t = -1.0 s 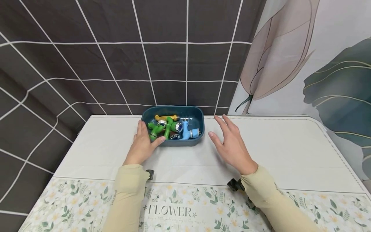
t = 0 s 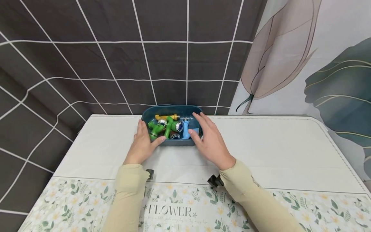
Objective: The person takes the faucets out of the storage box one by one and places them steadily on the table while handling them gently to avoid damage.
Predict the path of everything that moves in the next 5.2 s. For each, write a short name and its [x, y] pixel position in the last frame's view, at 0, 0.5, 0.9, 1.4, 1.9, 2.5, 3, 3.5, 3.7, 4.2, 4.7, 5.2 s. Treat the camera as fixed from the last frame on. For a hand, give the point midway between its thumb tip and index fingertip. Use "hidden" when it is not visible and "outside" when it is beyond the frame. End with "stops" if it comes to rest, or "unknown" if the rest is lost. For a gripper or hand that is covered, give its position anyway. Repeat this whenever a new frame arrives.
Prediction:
green faucet: [171, 126] [171, 126] [171, 126] [171, 126] [171, 126] [170, 126] [170, 126] [171, 124] [173, 122] [175, 119] [180, 117] [189, 115]
right hand: [194, 122] [183, 121] [178, 122] [174, 122] [172, 123] [174, 127] [175, 126] [177, 123] [178, 122] [182, 120] [187, 118] [196, 117]

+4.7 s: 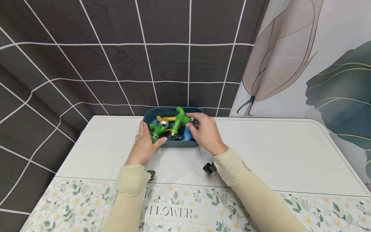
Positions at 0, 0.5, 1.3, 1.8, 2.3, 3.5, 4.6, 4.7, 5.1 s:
green faucet: [181, 119] [190, 116] [201, 116] [208, 115] [213, 116] [218, 123] [216, 127] stops
right hand: [188, 120] [198, 118] [211, 117] [219, 117] [224, 117] [230, 121] [227, 125] stops

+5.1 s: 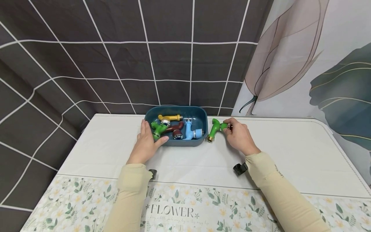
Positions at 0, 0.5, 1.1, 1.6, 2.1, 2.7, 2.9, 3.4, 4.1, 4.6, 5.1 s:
right hand: [228, 125] [228, 126] [228, 128] [228, 127] [224, 122] [211, 120] [207, 120] [202, 125] [193, 129] stops

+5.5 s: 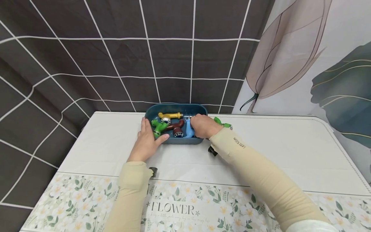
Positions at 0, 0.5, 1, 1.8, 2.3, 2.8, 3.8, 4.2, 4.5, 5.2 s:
light blue faucet: [190, 131] [190, 131] [189, 129] [189, 127] [190, 123] [194, 119] [205, 116] [212, 117] [217, 117] [226, 120]
right hand: [197, 131] [197, 132] [198, 131] [194, 127] [196, 123] [199, 120] [211, 117] [217, 118] [223, 118] [233, 121]

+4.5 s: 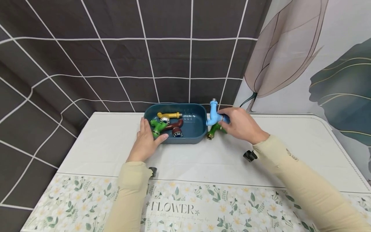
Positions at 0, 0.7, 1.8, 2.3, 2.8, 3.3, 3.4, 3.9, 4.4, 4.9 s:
light blue faucet: [216, 117] [224, 119] [238, 128] [240, 131] [239, 132] [237, 133] stops
right hand: [221, 118] [231, 120] [247, 128] [248, 131] [247, 132] stops

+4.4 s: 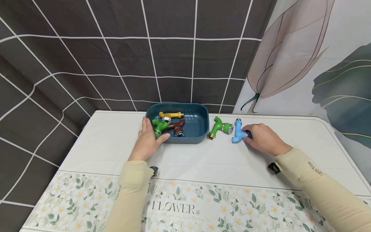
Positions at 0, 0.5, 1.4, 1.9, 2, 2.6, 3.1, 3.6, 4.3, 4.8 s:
right hand: [247, 134] [246, 134] [240, 123] [228, 122] [226, 121] [209, 122] [195, 125] [187, 128] [182, 129] [177, 131]

